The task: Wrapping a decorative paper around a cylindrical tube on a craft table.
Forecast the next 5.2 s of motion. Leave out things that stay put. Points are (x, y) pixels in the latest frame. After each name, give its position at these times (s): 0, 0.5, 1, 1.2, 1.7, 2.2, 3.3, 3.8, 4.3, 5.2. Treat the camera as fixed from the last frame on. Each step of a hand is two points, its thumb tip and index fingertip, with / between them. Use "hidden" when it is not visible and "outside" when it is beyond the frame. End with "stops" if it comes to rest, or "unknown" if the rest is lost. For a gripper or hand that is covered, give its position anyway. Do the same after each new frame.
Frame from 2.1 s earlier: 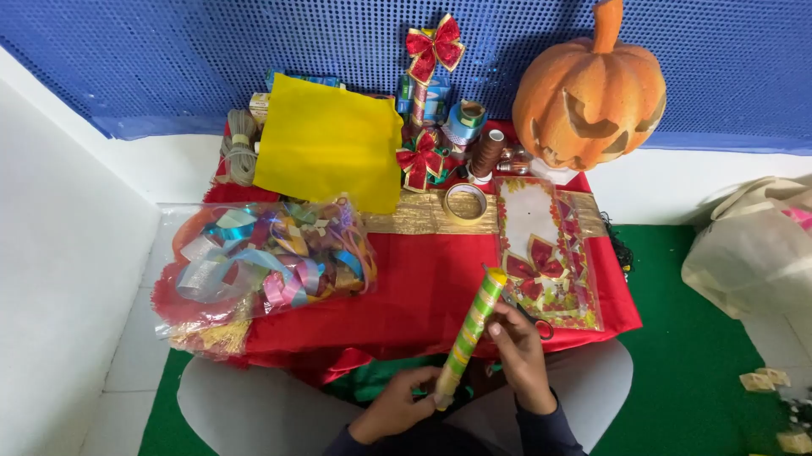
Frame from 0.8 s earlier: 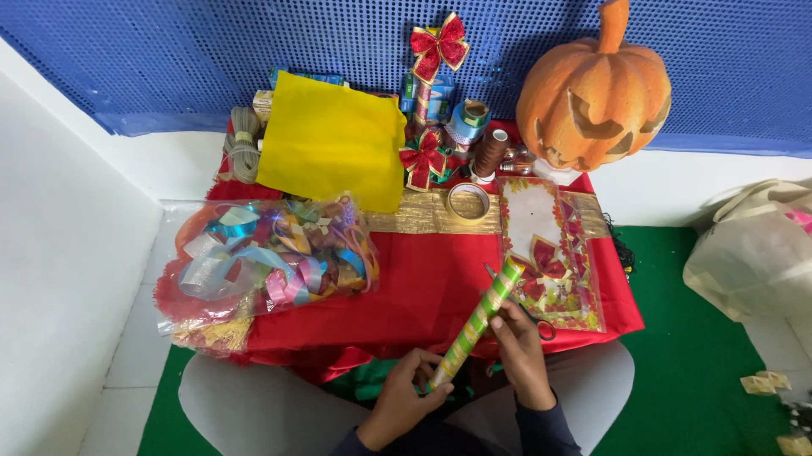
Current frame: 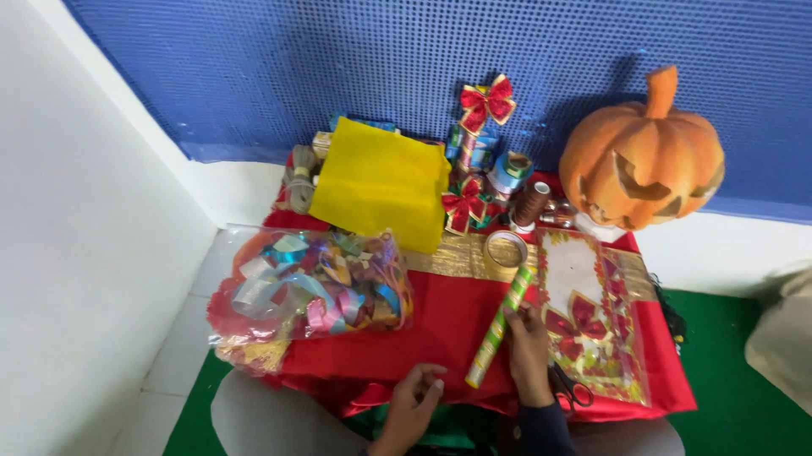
clear plastic bag of ribbons: (313, 285) (319, 282) (330, 284) (333, 287) (335, 304) (335, 306) stops
left hand: (440, 381)/(445, 373) (205, 313)/(212, 305) (270, 304)/(262, 297) (294, 306)/(284, 329) (313, 333)/(334, 317) (327, 323)/(321, 331) (322, 317)/(318, 316) (312, 313)/(309, 312) (314, 316)/(311, 313) (328, 327)/(326, 320)
right hand: (508, 309)/(516, 304) (519, 314)/(519, 313) (514, 316)/(517, 308) (514, 317)/(517, 308) (509, 318)/(512, 309) (507, 318)/(507, 307) (505, 319)/(504, 308) stops

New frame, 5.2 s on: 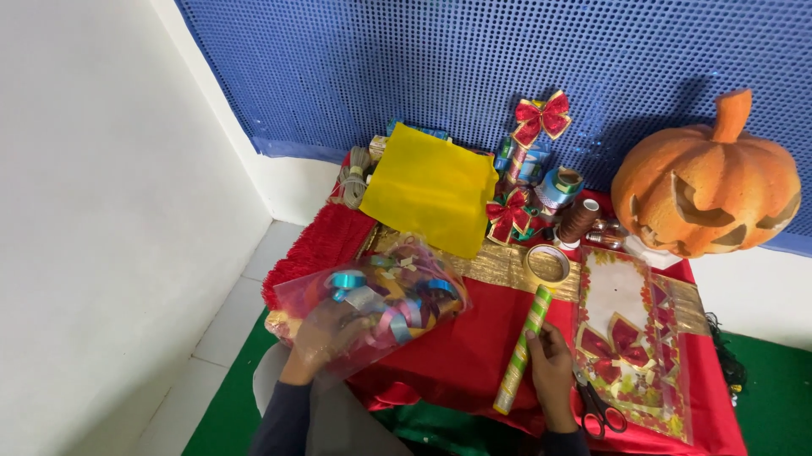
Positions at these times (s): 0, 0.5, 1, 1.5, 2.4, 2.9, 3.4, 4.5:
short green ribbon strip: hidden hidden (319, 327) (257, 343) (401, 351) (476, 394) (497, 414) (504, 417)
left hand: (362, 317)/(361, 311) (357, 324)/(354, 324) (307, 307)/(315, 309) (231, 339)/(239, 341) (393, 341)/(395, 344) (478, 370)/(483, 375) (502, 393)/(504, 395) (508, 398)/(512, 399)
right hand: (531, 332)/(530, 324) (529, 331)/(529, 322) (528, 330)/(529, 323) (529, 333)/(527, 322) (512, 331)/(526, 313) (523, 341)/(532, 322) (516, 397)/(517, 389) (530, 394)/(526, 396)

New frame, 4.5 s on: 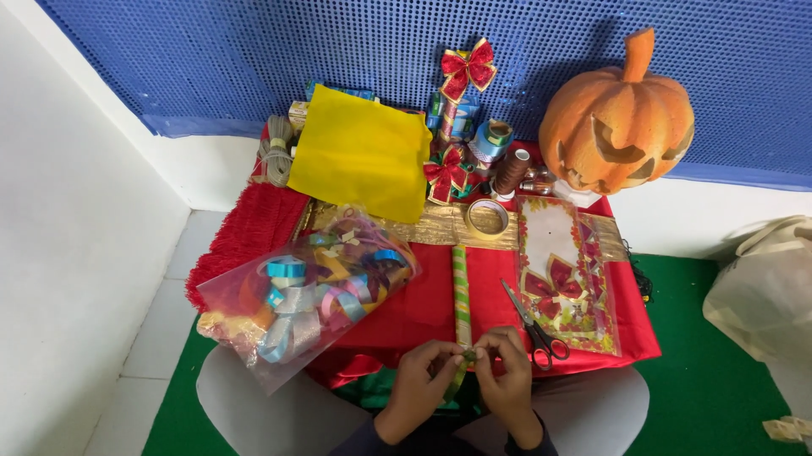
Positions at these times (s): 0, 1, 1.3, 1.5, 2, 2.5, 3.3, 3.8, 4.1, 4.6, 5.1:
short green ribbon strip: (459, 372) (466, 362) (455, 362) (449, 361) (436, 357) (433, 356) (422, 343) (424, 343) (425, 343) (456, 344) (449, 347)
left hand: (461, 354)/(465, 354) (462, 353)/(465, 356) (453, 348)/(457, 350) (445, 342)/(450, 345) (432, 335)/(440, 337) (430, 334)/(436, 337) (417, 327)/(421, 326) (418, 328)/(423, 326) (419, 329)/(423, 327) (449, 327)/(453, 323) (445, 334)/(442, 331)
right hand: (481, 346)/(477, 349) (604, 331)/(600, 329) (586, 321)/(587, 320) (580, 325)/(583, 323) (574, 333)/(574, 326) (576, 319)/(578, 316) (570, 329)/(571, 323) (567, 326)/(572, 320) (566, 328)/(570, 323) (482, 370)/(479, 355) (475, 364)/(473, 365)

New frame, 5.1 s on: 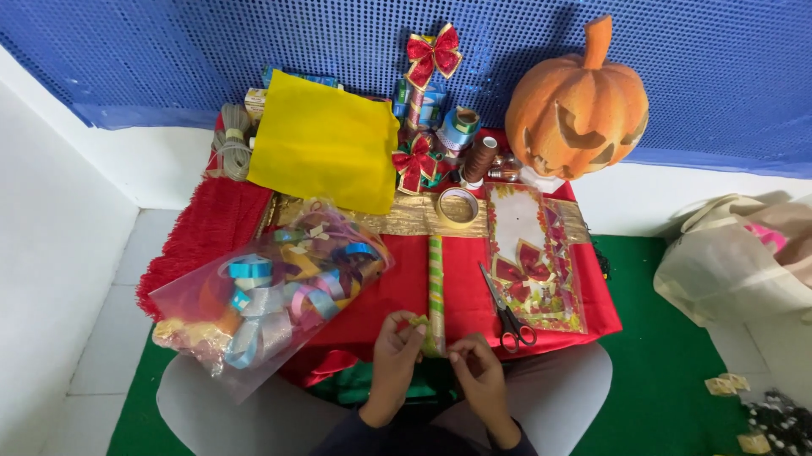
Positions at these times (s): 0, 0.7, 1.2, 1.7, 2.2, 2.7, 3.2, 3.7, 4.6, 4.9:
short green ribbon strip: (426, 337) (442, 347) (439, 340) (439, 345) (441, 344) (440, 340) (435, 336) (441, 338) (418, 328) (414, 326)
left hand: (422, 324)/(418, 321) (448, 347)/(452, 338) (446, 344)/(441, 329) (452, 354)/(442, 330) (453, 351)/(441, 327) (446, 346)/(439, 324) (466, 358)/(466, 346) (458, 359)/(452, 368) (440, 349)/(438, 352) (437, 346)/(444, 338)
right hand: (453, 351)/(451, 353) (457, 353)/(454, 357) (456, 356)/(456, 352) (462, 354)/(460, 350) (469, 352)/(466, 355) (481, 345)/(475, 349) (479, 347)/(471, 351) (485, 346)/(477, 351) (557, 297)/(560, 293) (551, 307)/(557, 304)

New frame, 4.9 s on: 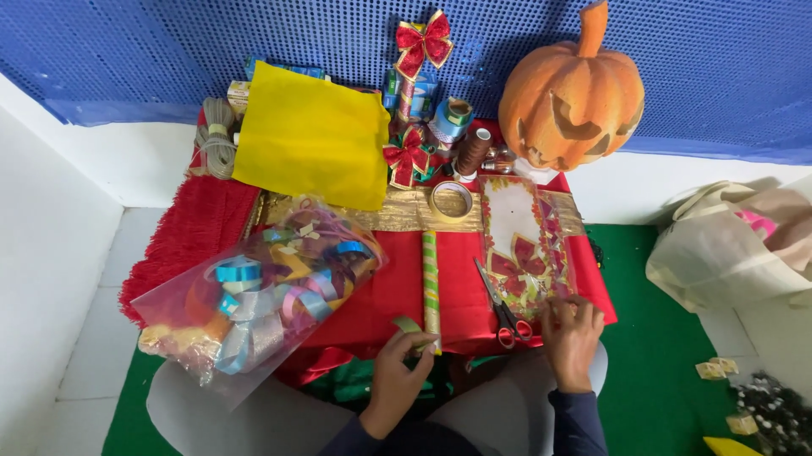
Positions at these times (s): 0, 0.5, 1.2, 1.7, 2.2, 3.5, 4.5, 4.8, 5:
short green ribbon strip: (409, 326) (408, 326) (408, 328) (409, 331) (419, 334) (445, 341) (458, 331) stops
left hand: (432, 346)/(439, 338) (420, 340)/(427, 315) (423, 344)/(427, 316) (422, 345)/(426, 315) (429, 353)/(427, 319) (421, 366)/(432, 365) (436, 364)/(432, 369) (439, 364)/(421, 362) (438, 363)/(411, 331)
right hand: (546, 303)/(552, 300) (544, 315)/(547, 302) (552, 306)/(560, 297) (541, 312)/(545, 304) (550, 325)/(553, 315) (460, 352)/(465, 363) (472, 345)/(473, 358) (471, 346)/(470, 358) (474, 347)/(477, 362)

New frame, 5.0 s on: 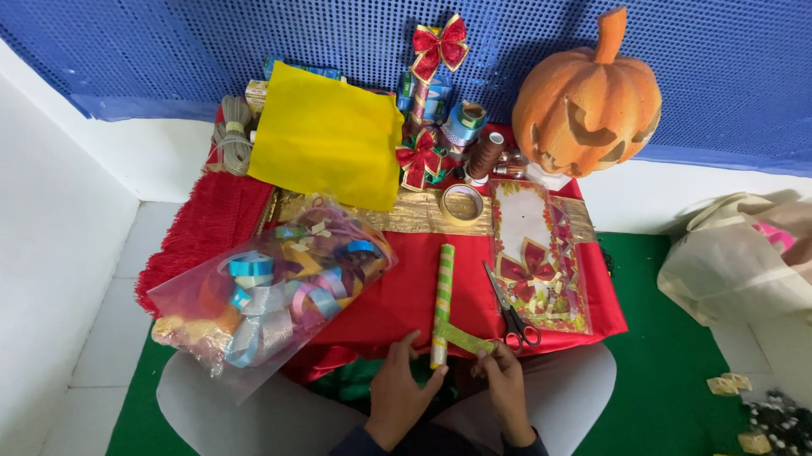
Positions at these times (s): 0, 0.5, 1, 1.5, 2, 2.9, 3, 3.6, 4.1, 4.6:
yellow tube with green spiral stripes: (443, 307) (445, 307) (445, 305) (443, 307) (442, 307) (446, 314) (447, 314) (455, 314) stops
short green ribbon strip: (466, 339) (465, 342) (463, 342) (457, 348) (453, 347) (439, 353) (442, 351) (451, 352) (467, 353) (469, 352)
left hand: (445, 365)/(419, 331) (445, 367)/(437, 331) (445, 365)/(439, 333) (448, 368)/(435, 333) (442, 367)/(430, 330) (423, 364)/(432, 346) (427, 362)/(432, 344) (438, 367)/(432, 349) (447, 376)/(433, 344) (452, 376)/(440, 342)
right hand: (481, 350)/(483, 365) (479, 352)/(480, 362) (476, 353)/(479, 365) (466, 359)/(467, 369) (461, 359)/(465, 372) (446, 363)/(445, 373) (452, 361)/(454, 375) (469, 363)/(480, 374) (492, 357)/(496, 370) (487, 358)/(493, 372)

